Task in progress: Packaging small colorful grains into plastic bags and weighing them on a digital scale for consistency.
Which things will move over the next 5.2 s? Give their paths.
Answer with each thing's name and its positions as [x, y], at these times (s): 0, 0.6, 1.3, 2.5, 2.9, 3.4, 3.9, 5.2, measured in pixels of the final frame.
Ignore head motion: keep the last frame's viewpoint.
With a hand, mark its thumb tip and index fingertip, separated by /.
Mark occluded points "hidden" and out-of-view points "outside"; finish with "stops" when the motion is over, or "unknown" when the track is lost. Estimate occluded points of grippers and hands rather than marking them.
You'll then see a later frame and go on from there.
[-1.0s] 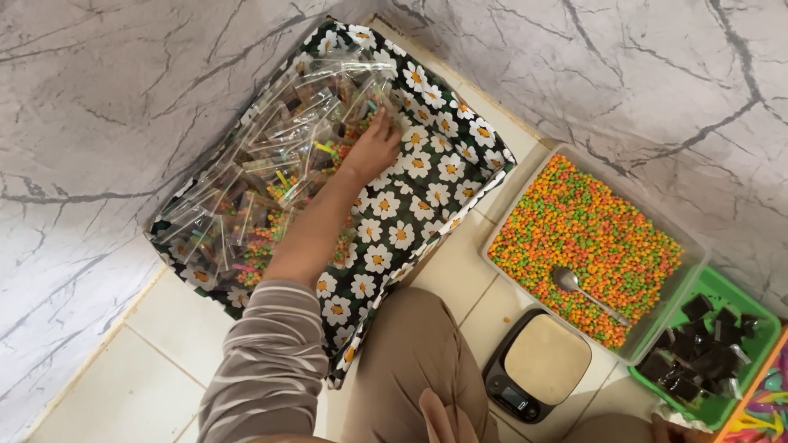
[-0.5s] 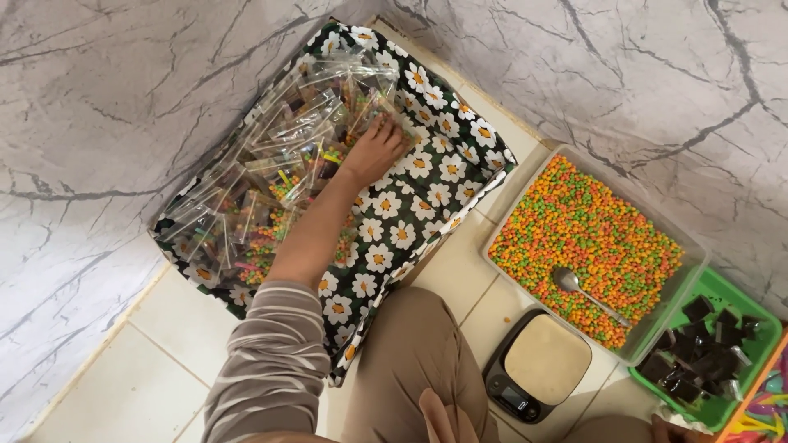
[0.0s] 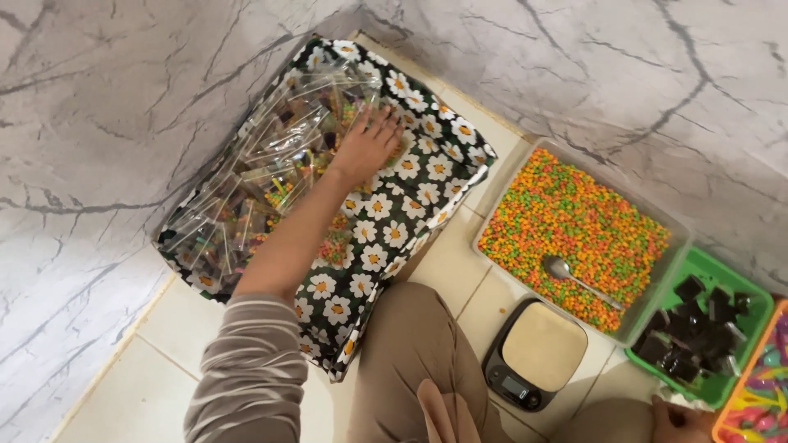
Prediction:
clear bag filled with colorful grains: [368, 121] [375, 140] stops
left hand: [378, 151]/[400, 122] [502, 252]/[500, 256] [436, 235]/[438, 223] outside outside outside outside outside
right hand: [657, 397]/[668, 409] [648, 397]/[655, 419] outside outside outside outside outside outside

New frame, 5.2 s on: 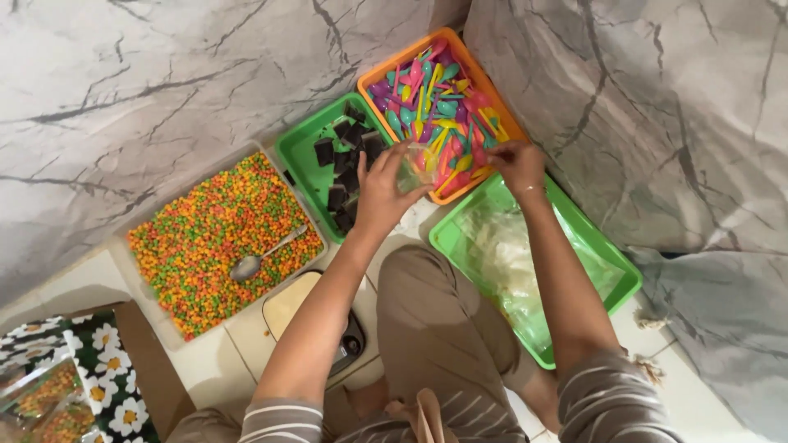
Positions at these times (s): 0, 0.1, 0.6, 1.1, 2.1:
small clear plastic bag: [416, 166] [417, 154] [431, 136] [434, 141] [317, 267]
small yellow plastic spoon: hidden hidden [440, 139] [432, 144] [319, 284]
left hand: [437, 193]/[413, 143] [437, 180]/[412, 128] [448, 156]/[419, 92] [456, 170]/[425, 98] [296, 286]/[276, 237]
right hand: [484, 163]/[489, 155] [477, 163]/[477, 155] [472, 143]/[472, 134] [451, 129]/[448, 114] [346, 256]/[324, 248]

